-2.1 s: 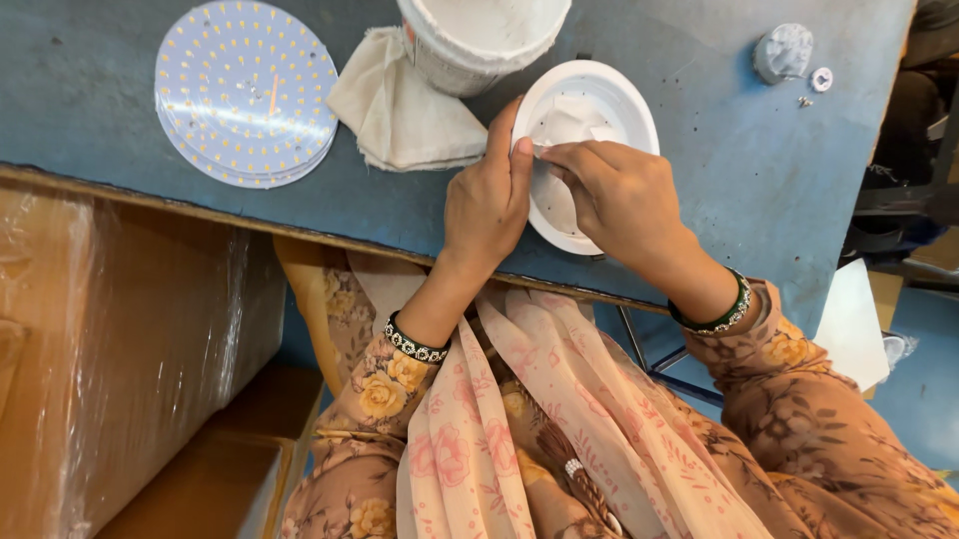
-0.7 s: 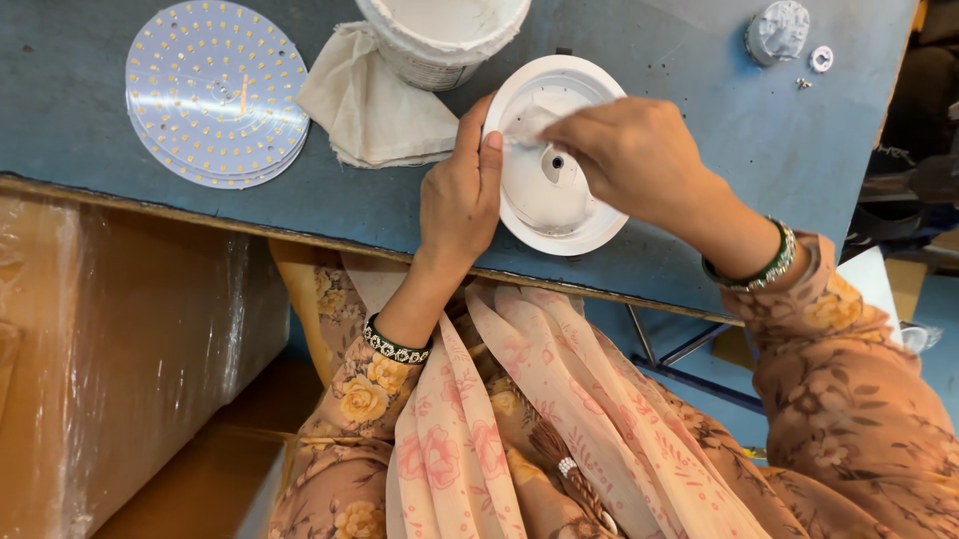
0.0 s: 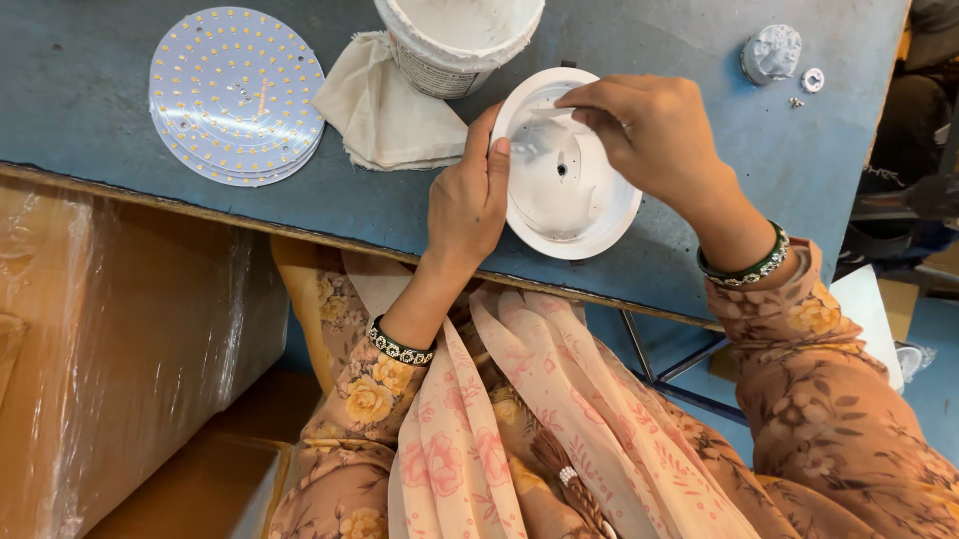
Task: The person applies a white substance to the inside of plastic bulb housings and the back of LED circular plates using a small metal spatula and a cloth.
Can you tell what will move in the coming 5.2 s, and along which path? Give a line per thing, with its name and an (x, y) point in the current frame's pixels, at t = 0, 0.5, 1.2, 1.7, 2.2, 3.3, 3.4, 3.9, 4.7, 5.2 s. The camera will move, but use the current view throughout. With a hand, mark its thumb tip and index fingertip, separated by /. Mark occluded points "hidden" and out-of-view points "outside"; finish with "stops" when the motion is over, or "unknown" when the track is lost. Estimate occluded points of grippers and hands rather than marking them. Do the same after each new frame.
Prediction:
small metal spatula: (560, 112) (542, 148) (531, 194) (572, 187) (675, 143) (695, 117) (673, 133) (486, 223) (487, 239) (490, 151)
white round bulb housing: (566, 163) (565, 159) (566, 159) (565, 160) (571, 153) (583, 136) stops
circular LED plate: (237, 91) (237, 91) (237, 91) (237, 91) (237, 91) (214, 122) (353, 174) (433, 196) (405, 175) (452, 191)
left hand: (501, 142)/(499, 103) (500, 139)/(496, 98) (499, 140)/(495, 100) (499, 141)/(499, 105) (505, 141)/(487, 102) (202, 178)/(180, 24) (269, 240)/(302, 63) (359, 241)/(406, 89) (328, 202)/(345, 90) (383, 229)/(422, 90)
right hand: (575, 118)/(564, 104) (576, 163)/(552, 151) (574, 206)/(539, 194) (624, 195)/(587, 192) (672, 153)/(677, 135) (706, 122)/(708, 105) (683, 135)/(683, 121) (518, 246)/(511, 229) (510, 265)/(509, 243) (536, 164)/(521, 148)

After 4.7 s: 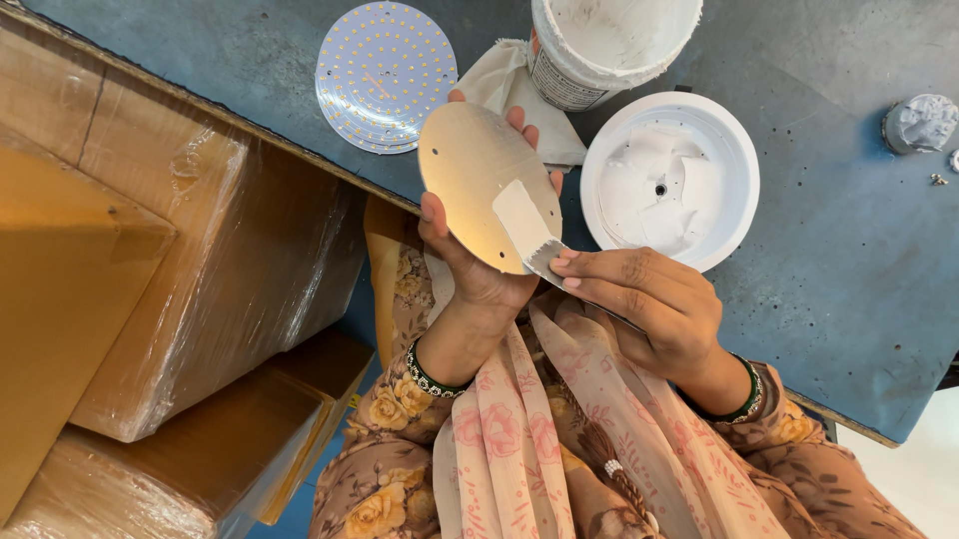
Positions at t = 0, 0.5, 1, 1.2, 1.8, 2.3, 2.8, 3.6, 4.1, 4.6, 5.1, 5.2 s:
small metal spatula: (554, 264) (576, 184) (544, 173) (536, 191) (626, 218) (620, 218) (618, 218) (597, 225) (605, 222) (604, 178) (563, 171) (560, 175)
circular LED plate: (490, 189) (529, 213) (539, 234) (533, 230) (522, 219) (525, 221) (527, 221) (528, 220) (527, 219) (544, 228) stops
left hand: (422, 201)/(457, 104) (464, 235)/(525, 117) (476, 259)/(546, 140) (467, 250)/(537, 134) (450, 243)/(526, 118) (458, 248)/(530, 118) (458, 249)/(533, 118) (460, 245)/(535, 120) (454, 239)/(535, 119) (484, 256)/(555, 148) (492, 260)/(559, 155) (492, 259)/(553, 140)
right hand: (570, 293)/(574, 272) (617, 205)/(607, 187) (557, 213)/(553, 194) (555, 241)/(543, 219) (644, 219)/(640, 201) (638, 221)/(636, 202) (632, 217)/(629, 204) (632, 222)/(628, 213) (645, 221)/(643, 209) (633, 192)/(628, 169) (598, 187)/(585, 176) (598, 192)/(582, 181)

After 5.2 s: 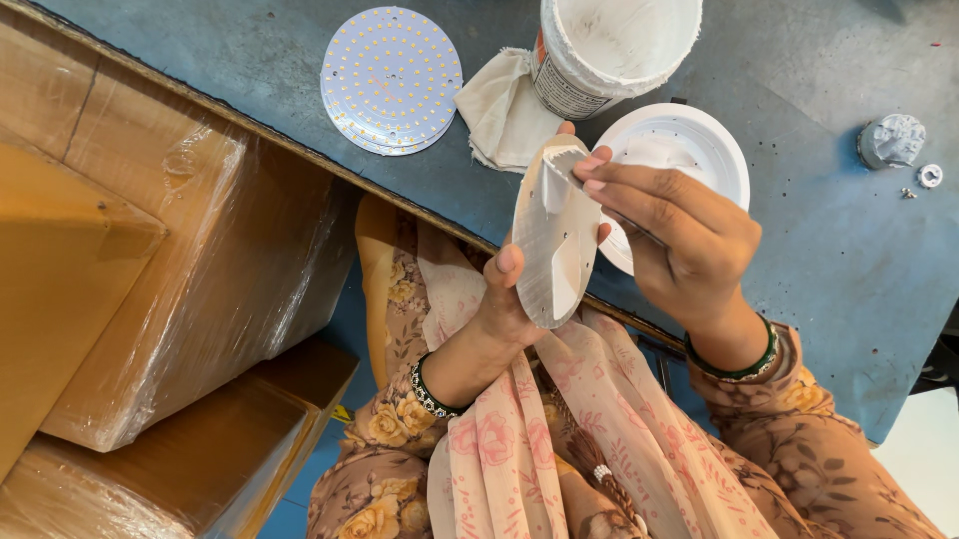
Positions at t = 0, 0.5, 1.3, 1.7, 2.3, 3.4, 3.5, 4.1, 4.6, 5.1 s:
small metal spatula: (574, 174) (567, 214) (574, 204) (567, 240) (573, 191) (608, 185) (600, 190) (564, 216) (549, 234) (555, 221)
circular LED plate: (556, 231) (544, 223) (534, 217) (520, 194) (536, 208) (568, 238) (566, 239) (556, 238) (546, 231) (543, 236)
left hand: (507, 257)/(559, 143) (493, 233)/(549, 133) (474, 215)/(537, 137) (476, 203)/(500, 108) (482, 221)/(536, 111) (542, 289)/(559, 130) (542, 292)/(554, 131) (525, 283)/(539, 131) (521, 275)/(523, 129) (501, 282)/(527, 126)
right hand: (610, 192)/(598, 180) (608, 230)/(596, 221) (610, 228)/(594, 220) (603, 265)/(590, 248) (619, 204)/(602, 191) (632, 190)/(630, 170) (627, 202)/(622, 180) (599, 247)/(595, 231) (594, 267)/(583, 245) (610, 247)/(600, 233)

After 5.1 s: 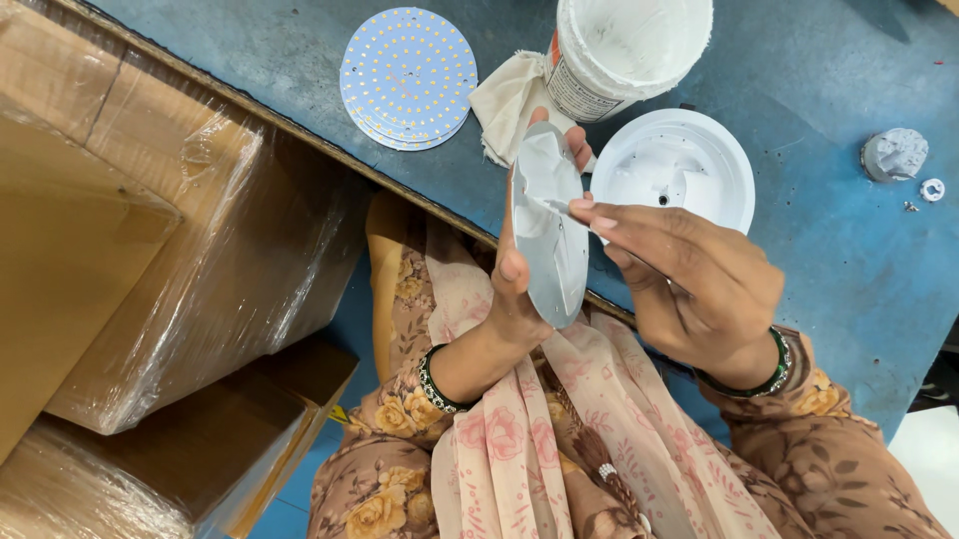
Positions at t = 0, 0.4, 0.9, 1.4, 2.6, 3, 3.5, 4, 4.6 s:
small metal spatula: (562, 208) (551, 228) (538, 237) (545, 270) (538, 264) (566, 251) (544, 285) (582, 233) (583, 282)
circular LED plate: (550, 225) (546, 222) (542, 221) (543, 220) (526, 217) (523, 214) (531, 216) (534, 210) (510, 186)
left hand: (508, 263)/(537, 120) (512, 260)/(532, 116) (486, 247)/(531, 125) (463, 212)/(539, 135) (457, 231)/(524, 121) (453, 234)/(526, 116) (462, 237)/(531, 120) (446, 215)/(537, 110) (417, 183)/(496, 101)
right hand: (615, 236)/(607, 219) (617, 245)/(592, 225) (609, 267)/(571, 248) (594, 296)/(571, 283) (601, 281)/(565, 268) (642, 263)/(595, 252) (601, 309)/(573, 292) (637, 262)/(611, 249) (613, 304)/(604, 291)

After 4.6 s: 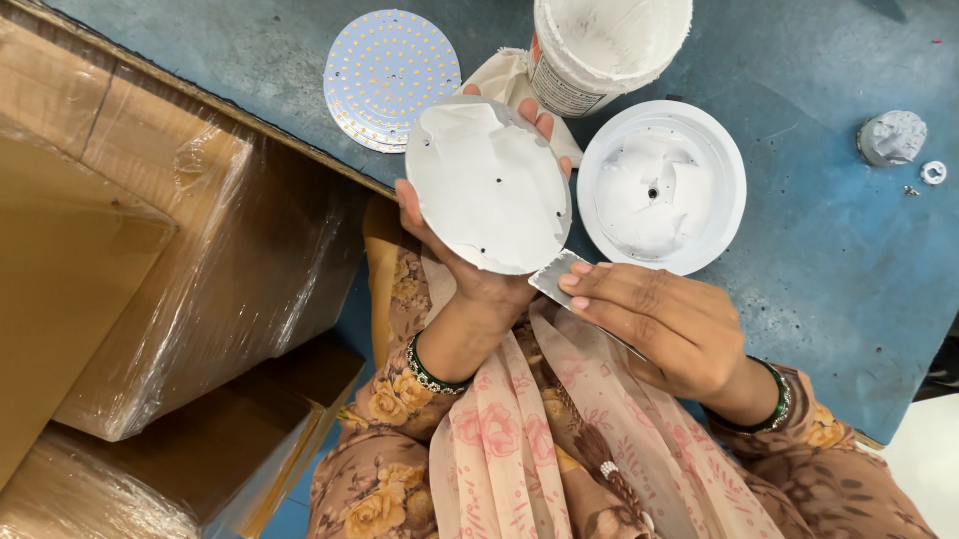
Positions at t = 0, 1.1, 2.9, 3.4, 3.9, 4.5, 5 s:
small metal spatula: (560, 279) (875, 213) (816, 134) (817, 137) (800, 147) (833, 147) (803, 156)
white round bulb housing: (661, 187) (665, 189) outside hidden hidden hidden hidden
circular LED plate: (489, 184) (676, 186) outside hidden hidden hidden hidden
white round bulb housing: hidden hidden outside outside outside (650, 203) (672, 183)
left hand: (392, 184)/(472, 99) (691, 276)/(732, 156) outside outside outside (599, 287)/(624, 262) (570, 142)/(593, 128)
right hand: (592, 300)/(580, 288) (885, 225)/(897, 211) (837, 136)/(839, 135) (836, 139)/(841, 128) (826, 150)/(827, 140) (861, 158)/(857, 144) (836, 160)/(833, 144)

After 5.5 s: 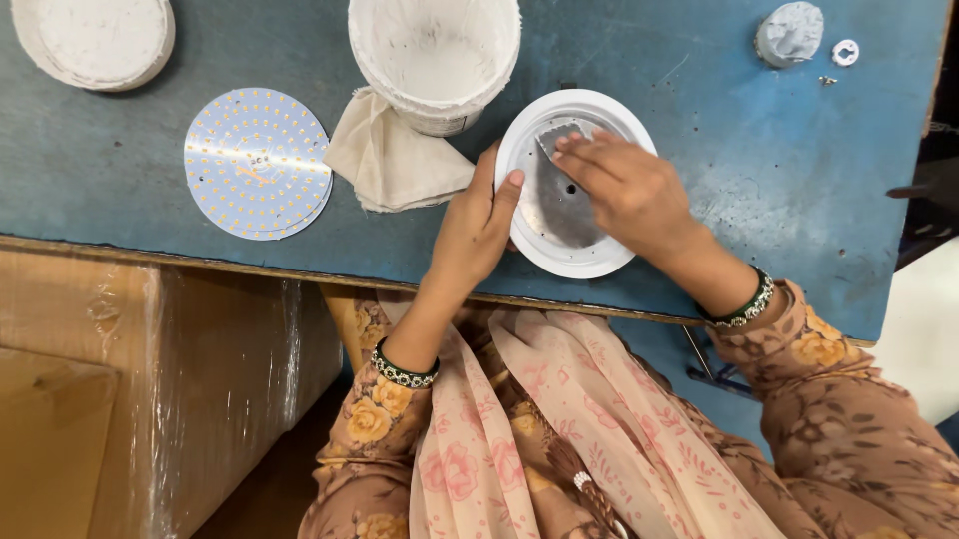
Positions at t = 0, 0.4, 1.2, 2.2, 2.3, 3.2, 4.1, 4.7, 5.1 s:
small metal spatula: (559, 144) (549, 174) (624, 62) (451, 94) (446, 105) (464, 51) outside (535, 72) (631, 45)
white paste tub: (435, 49) (435, 49) (435, 49) (471, 86) (476, 94) (449, 67) (425, 36) (397, 39) (397, 26)
left hand: (513, 173)/(509, 141) (503, 166)/(498, 133) (497, 175)/(472, 141) (508, 125)/(400, 40) (510, 133)/(406, 46) (492, 120)/(375, 28) (475, 113)/(358, 5) (457, 118)/(330, 16) (448, 105)/(314, 26)
right hand: (584, 167)/(556, 152) (565, 208)/(540, 188) (638, 69)/(642, 48) (493, 103)/(461, 95) (483, 117)/(453, 108) (531, 48)/(485, 46) outside (560, 51)/(540, 42) (676, 36)/(650, 11)

